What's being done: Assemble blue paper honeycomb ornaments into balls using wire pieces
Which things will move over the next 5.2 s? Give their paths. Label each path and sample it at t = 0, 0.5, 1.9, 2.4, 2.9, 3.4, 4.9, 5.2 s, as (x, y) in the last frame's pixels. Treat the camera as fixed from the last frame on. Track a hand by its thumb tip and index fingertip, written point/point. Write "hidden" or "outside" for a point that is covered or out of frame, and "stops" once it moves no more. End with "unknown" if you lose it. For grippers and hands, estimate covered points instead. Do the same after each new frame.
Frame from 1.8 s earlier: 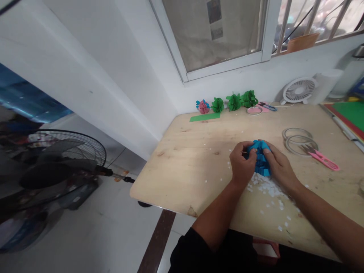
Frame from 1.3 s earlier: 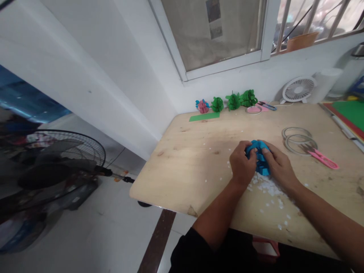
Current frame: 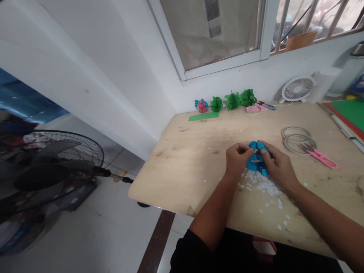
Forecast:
left hand: (255, 148)/(251, 152) (256, 149)/(251, 152) (252, 150)/(252, 151) (255, 152)/(256, 153) (257, 152)/(257, 154) (258, 152)/(259, 154) (263, 156)/(266, 151) (262, 157)/(265, 149)
right hand: (260, 149)/(256, 143) (260, 150)/(255, 144) (261, 149)/(265, 154) (263, 150)/(266, 153) (263, 151)/(266, 154) (263, 150)/(264, 152) stops

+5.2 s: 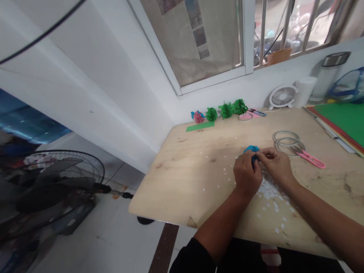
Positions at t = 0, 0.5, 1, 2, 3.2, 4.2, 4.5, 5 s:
blue paper honeycomb ornament: (253, 155) (252, 155) (251, 156) (246, 156) (241, 157) (243, 160) (239, 158) (234, 156)
left hand: (255, 161)/(257, 153) (254, 161)/(253, 151) (255, 162)/(254, 152) (246, 157)/(242, 148) (234, 155)/(233, 148) (241, 151)/(238, 145) (244, 154)/(241, 147) (231, 146)/(230, 144)
right hand: (255, 151)/(257, 155) (257, 152)/(257, 155) (257, 153)/(257, 155) (255, 154)/(254, 149) (252, 157)/(249, 152) (252, 159)/(249, 153) (250, 159)/(248, 153) (246, 164)/(244, 159)

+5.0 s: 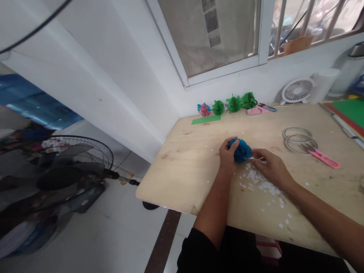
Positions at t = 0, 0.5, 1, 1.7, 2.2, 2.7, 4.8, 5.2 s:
blue paper honeycomb ornament: (241, 150) (241, 150) (242, 149) (247, 150) (247, 154) (247, 155) (242, 155) (250, 153)
left hand: (239, 141)/(237, 139) (241, 139)/(237, 139) (243, 140)/(239, 139) (247, 141)/(243, 140) (248, 144)/(245, 137) (248, 141)/(241, 139) (232, 139)/(230, 139) (245, 142)/(240, 138)
right hand: (253, 159)/(251, 154) (247, 161)/(251, 159) (251, 159)/(252, 161) (256, 157)/(257, 161) (253, 159)/(256, 164) (255, 155)/(255, 154) (245, 165)/(242, 158) (253, 156)/(253, 156)

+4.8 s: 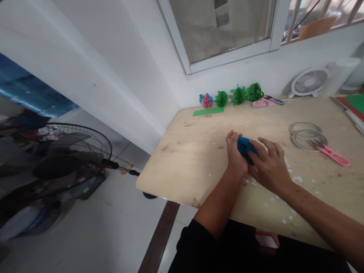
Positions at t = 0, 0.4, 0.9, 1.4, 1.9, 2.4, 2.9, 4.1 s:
blue paper honeycomb ornament: (247, 149) (256, 148) (260, 144) (252, 142) (252, 140) (253, 141) (252, 143) (258, 146)
left hand: (237, 132)/(235, 132) (252, 136)/(246, 131) (267, 151)/(258, 138) (258, 147)/(251, 137) (260, 147)/(250, 133) (261, 147)/(251, 132) (258, 144)/(252, 134) (263, 145)/(257, 138)
right hand: (250, 160)/(247, 153) (259, 151)/(259, 151) (265, 148)/(265, 148) (258, 153)/(264, 137) (261, 151)/(263, 147) (263, 150)/(264, 150) (269, 150)/(268, 143) (260, 155)/(265, 150)

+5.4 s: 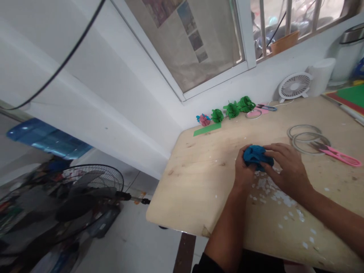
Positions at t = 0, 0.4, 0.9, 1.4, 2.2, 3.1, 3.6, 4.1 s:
blue paper honeycomb ornament: (257, 158) (262, 154) (264, 154) (265, 153) (264, 154) (259, 158) (260, 160) (267, 155)
left hand: (260, 163)/(252, 148) (254, 154)/(253, 144) (255, 154)/(258, 145) (262, 157)/(253, 144) (276, 166)/(258, 142) (269, 165)/(254, 142) (269, 169)/(253, 141) (265, 162)/(253, 143)
right hand: (261, 162)/(261, 157) (268, 154)/(269, 153) (269, 151)/(270, 148) (267, 151)/(267, 145) (270, 151)/(266, 137) (261, 159)/(263, 140) (263, 157)/(262, 141) (271, 150)/(274, 133)

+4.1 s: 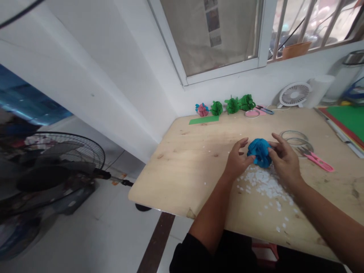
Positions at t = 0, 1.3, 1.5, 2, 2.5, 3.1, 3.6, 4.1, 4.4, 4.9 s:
left hand: (257, 158)/(249, 139) (268, 163)/(268, 160) (268, 163)/(268, 161) (267, 162)/(267, 162) (266, 163)/(266, 163) (265, 163)/(264, 162) (265, 163)/(266, 162) (265, 164)/(265, 163) (267, 165)/(266, 163) (268, 167)/(263, 170)
right hand: (265, 148)/(270, 134) (269, 147)/(273, 139) stops

